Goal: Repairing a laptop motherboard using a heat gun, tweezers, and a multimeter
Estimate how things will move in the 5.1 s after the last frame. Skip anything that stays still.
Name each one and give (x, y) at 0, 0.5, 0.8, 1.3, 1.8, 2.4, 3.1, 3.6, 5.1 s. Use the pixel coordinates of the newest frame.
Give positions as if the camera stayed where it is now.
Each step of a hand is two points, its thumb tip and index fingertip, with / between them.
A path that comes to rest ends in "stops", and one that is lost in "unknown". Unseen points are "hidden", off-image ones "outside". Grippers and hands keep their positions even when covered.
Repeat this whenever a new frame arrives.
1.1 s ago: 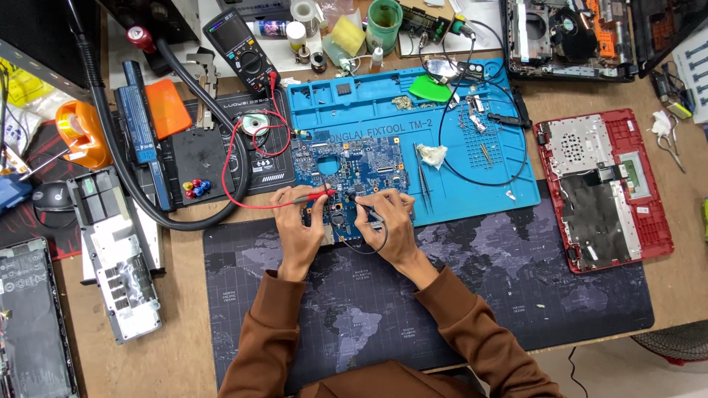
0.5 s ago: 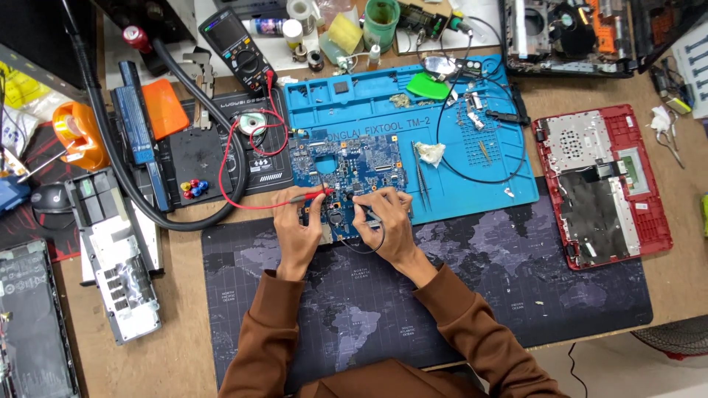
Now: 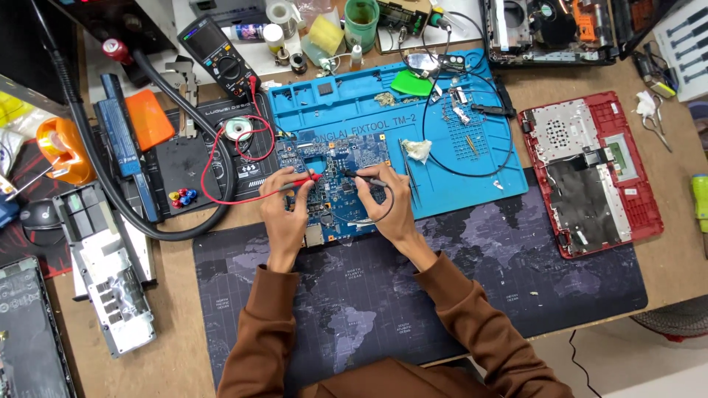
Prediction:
red multimeter probe: (301, 182) (304, 177) (306, 177) (305, 177) (305, 177) (294, 194) (298, 197) (302, 197) (258, 154)
black multimeter probe: (364, 178) (365, 177) (366, 179) (366, 179) (364, 182) (354, 198) (353, 197) (355, 199) (393, 159)
left hand: (309, 181)/(304, 177) (313, 177)/(308, 176) (313, 177)/(309, 177) (314, 177)/(309, 177) (314, 177)/(309, 177) (303, 192)/(299, 193) (307, 194)/(303, 196) (310, 195)/(305, 195) (265, 150)/(263, 148)
right hand: (357, 178)/(357, 177) (359, 178)/(359, 178) (359, 177)/(359, 178) (357, 180)/(357, 179) (354, 183)/(354, 180) (350, 201)/(350, 202) (347, 200)/(349, 200) (349, 202)/(349, 200) (409, 146)/(396, 155)

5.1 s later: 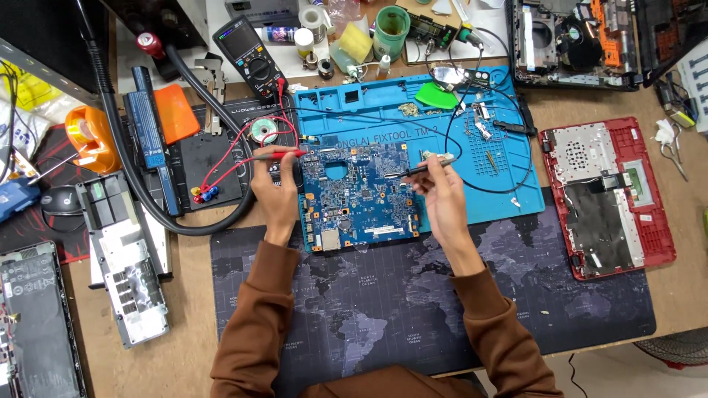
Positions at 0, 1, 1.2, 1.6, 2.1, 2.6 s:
red multimeter probe: (283, 155) (334, 196) (310, 208) (354, 213) (318, 194) (279, 194)
black multimeter probe: (416, 170) (363, 216) (332, 223) (361, 221) (332, 216) (281, 199)
metal tweezers: (432, 194) (432, 194) (432, 194) (434, 182) (504, 158) (501, 165)
left hand: (291, 151)/(289, 150) (349, 199)/(361, 188) (300, 190)/(323, 212) (344, 177)/(358, 185) (314, 164)/(331, 169) (298, 189)/(303, 183)
right hand: (433, 158)/(418, 166) (360, 223)/(361, 224) (367, 219)/(367, 212) (434, 187)/(434, 171) (507, 172)/(510, 156) (419, 200)/(420, 196)

